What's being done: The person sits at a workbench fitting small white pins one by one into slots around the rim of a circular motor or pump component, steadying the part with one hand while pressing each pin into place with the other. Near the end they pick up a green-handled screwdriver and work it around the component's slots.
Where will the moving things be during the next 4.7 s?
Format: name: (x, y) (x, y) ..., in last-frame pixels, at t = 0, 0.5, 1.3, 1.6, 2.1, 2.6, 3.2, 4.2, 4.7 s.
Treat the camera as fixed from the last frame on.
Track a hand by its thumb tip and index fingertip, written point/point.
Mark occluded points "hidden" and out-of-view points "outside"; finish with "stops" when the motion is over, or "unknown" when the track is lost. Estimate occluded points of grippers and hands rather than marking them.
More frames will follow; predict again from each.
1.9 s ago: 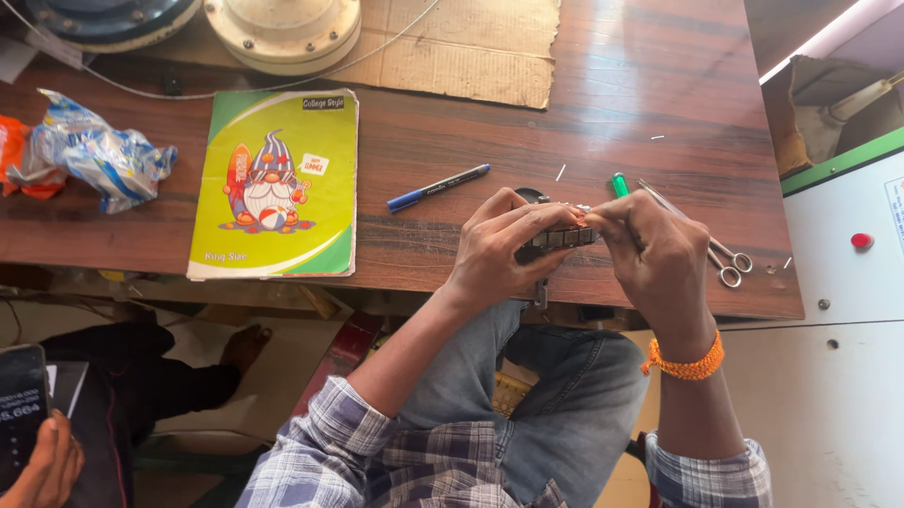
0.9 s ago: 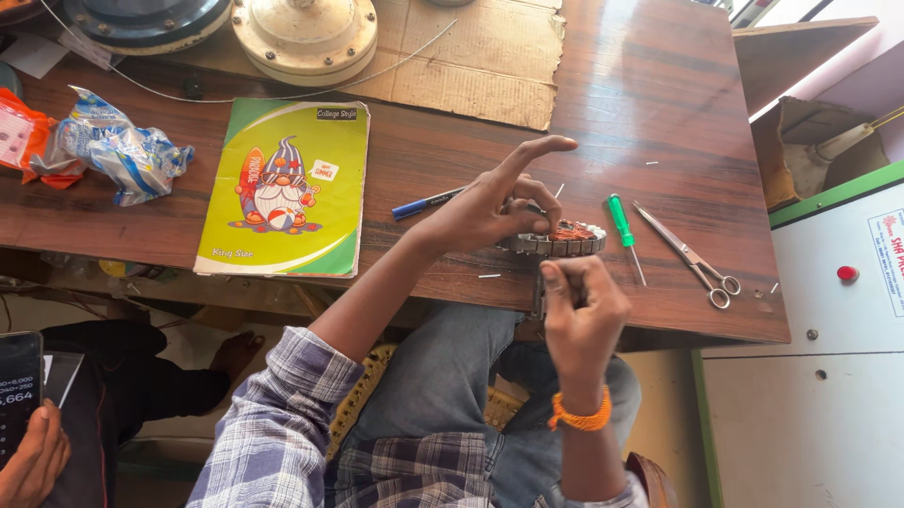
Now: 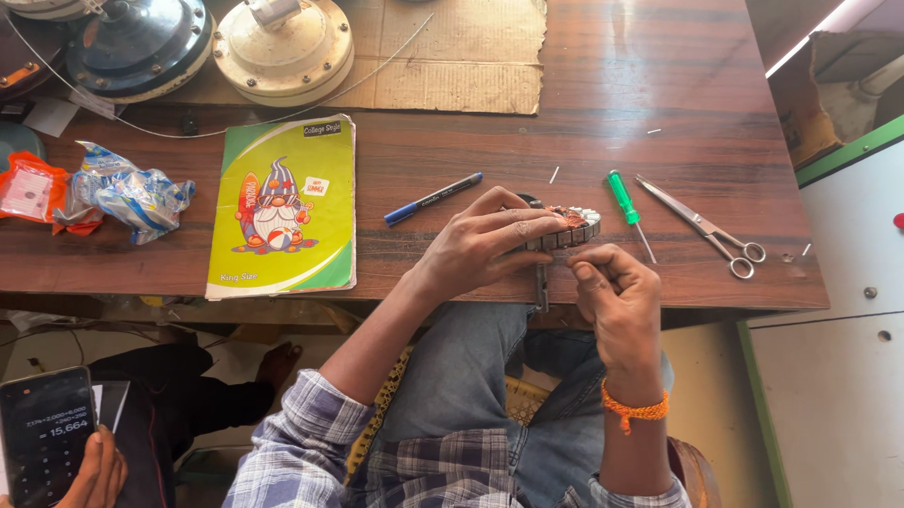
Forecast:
left hand: (547, 269)/(567, 222) (562, 271)/(560, 217) (584, 254)/(574, 220) (579, 245)/(570, 210) (571, 248)/(564, 213) (582, 243)/(570, 200) (565, 219)/(582, 109) (542, 233)/(562, 204) (556, 250)/(577, 211)
right hand: (578, 263)/(572, 266) (605, 254)/(602, 256) (601, 215)/(610, 214) (594, 203)/(600, 198) (567, 195)/(579, 190) (563, 196)/(580, 188) (575, 198)/(591, 190) (549, 265)/(554, 271) (587, 265)/(590, 258)

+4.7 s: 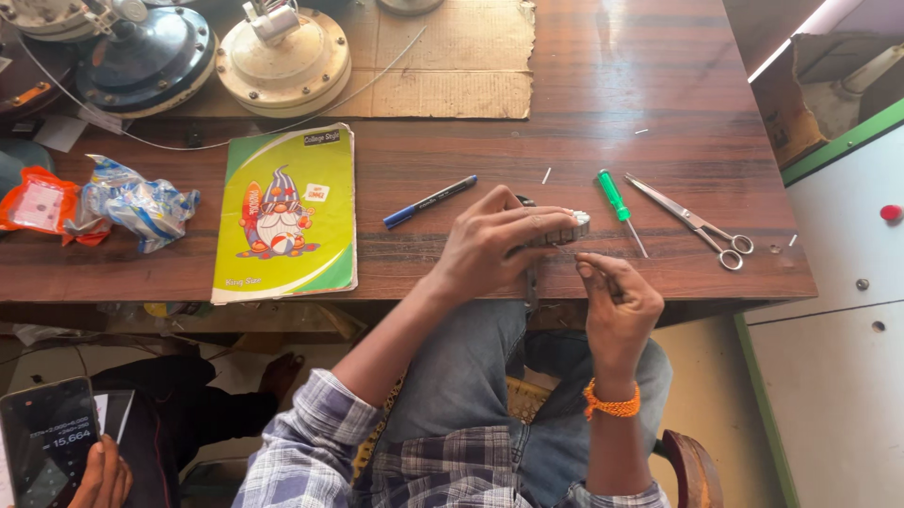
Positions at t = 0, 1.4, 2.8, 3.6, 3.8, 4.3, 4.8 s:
copper-wound fan stator with shaft: (544, 230) (537, 222) (550, 234) (533, 232) stops
left hand: (551, 248)/(570, 209) (559, 221)/(544, 120) (555, 263)/(567, 196) (518, 289)/(543, 204) (499, 261)/(523, 193) (526, 253)/(539, 209) (530, 251)/(545, 206)
right hand: (582, 262)/(584, 256) (558, 181)/(568, 177) (573, 251)/(575, 247) (549, 258)/(551, 255) (541, 252)/(543, 243) stops

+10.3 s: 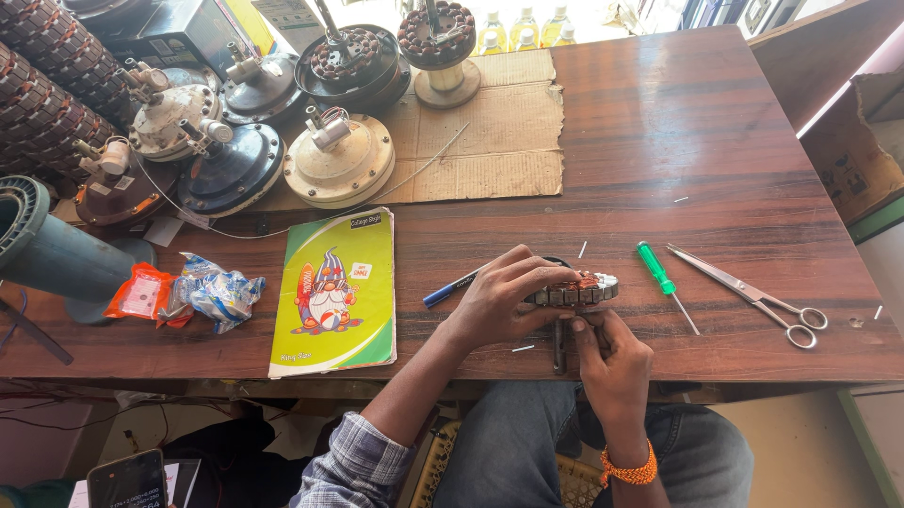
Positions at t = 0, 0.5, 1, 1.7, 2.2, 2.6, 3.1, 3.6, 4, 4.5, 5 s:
left hand: (567, 318)/(576, 273) (563, 313)/(574, 272) (567, 313)/(577, 272) (570, 312)/(578, 271) (568, 311)/(577, 271) (566, 310)/(574, 271) (574, 308)/(576, 272) (579, 308)/(582, 268) (586, 286)/(585, 220) (577, 255)/(563, 160) (557, 270)/(564, 180)
right hand: (577, 319)/(579, 315) (581, 318)/(585, 317) (582, 317)/(583, 318) (581, 317)/(584, 316) (582, 318)/(585, 318) (582, 317)/(585, 316) (635, 354)/(632, 353) (601, 262)/(601, 263) (583, 228)/(590, 225) (587, 238)/(598, 235) (560, 307)/(563, 316)

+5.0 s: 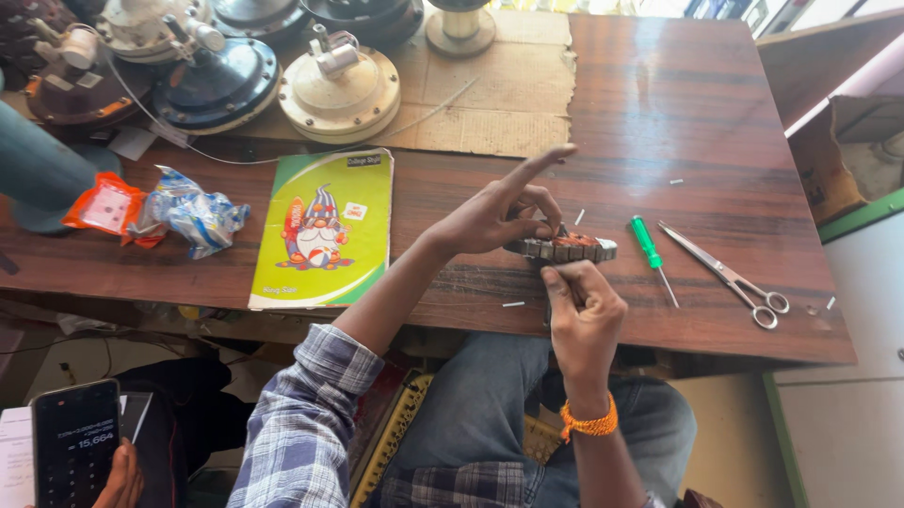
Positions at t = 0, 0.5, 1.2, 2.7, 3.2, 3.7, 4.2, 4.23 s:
left hand: (550, 236)/(570, 147) (561, 266)/(584, 211) (567, 276)/(570, 239) stops
right hand: (547, 272)/(549, 281) (575, 279)/(574, 276) (603, 300)/(601, 295) (623, 288)/(606, 294) stops

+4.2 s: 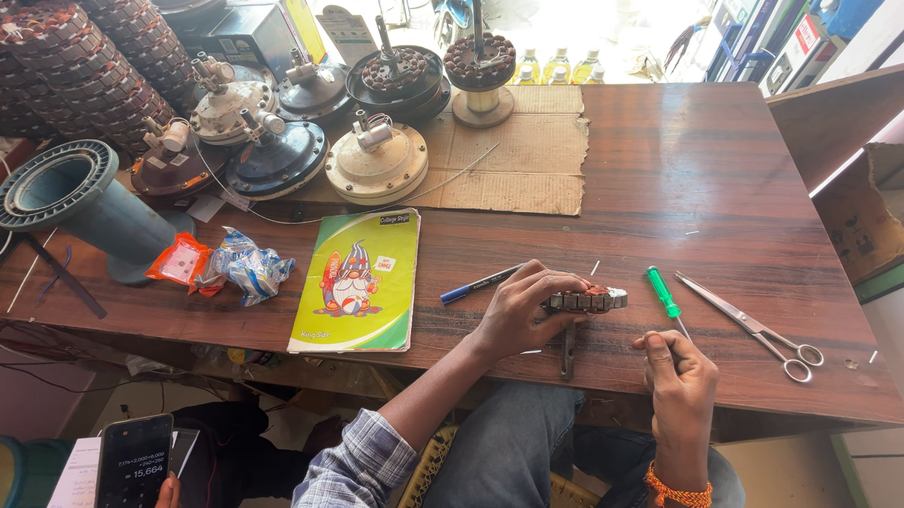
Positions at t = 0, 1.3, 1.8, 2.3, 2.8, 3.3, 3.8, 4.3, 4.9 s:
left hand: (583, 324)/(583, 287) (582, 321)/(584, 288) (584, 324)/(584, 288) (587, 323)/(588, 286) (585, 324)/(585, 289) (586, 324)/(585, 290) (592, 289)/(572, 222) (586, 285)/(585, 189) (571, 290)/(580, 261)
right hand: (651, 336)/(639, 346) (599, 352)/(589, 336) (632, 349)/(624, 355) (600, 271)/(605, 271) (616, 292)/(624, 292) (613, 283)/(622, 283) (588, 267)/(603, 265) (576, 300)/(590, 301) (583, 324)/(584, 324)

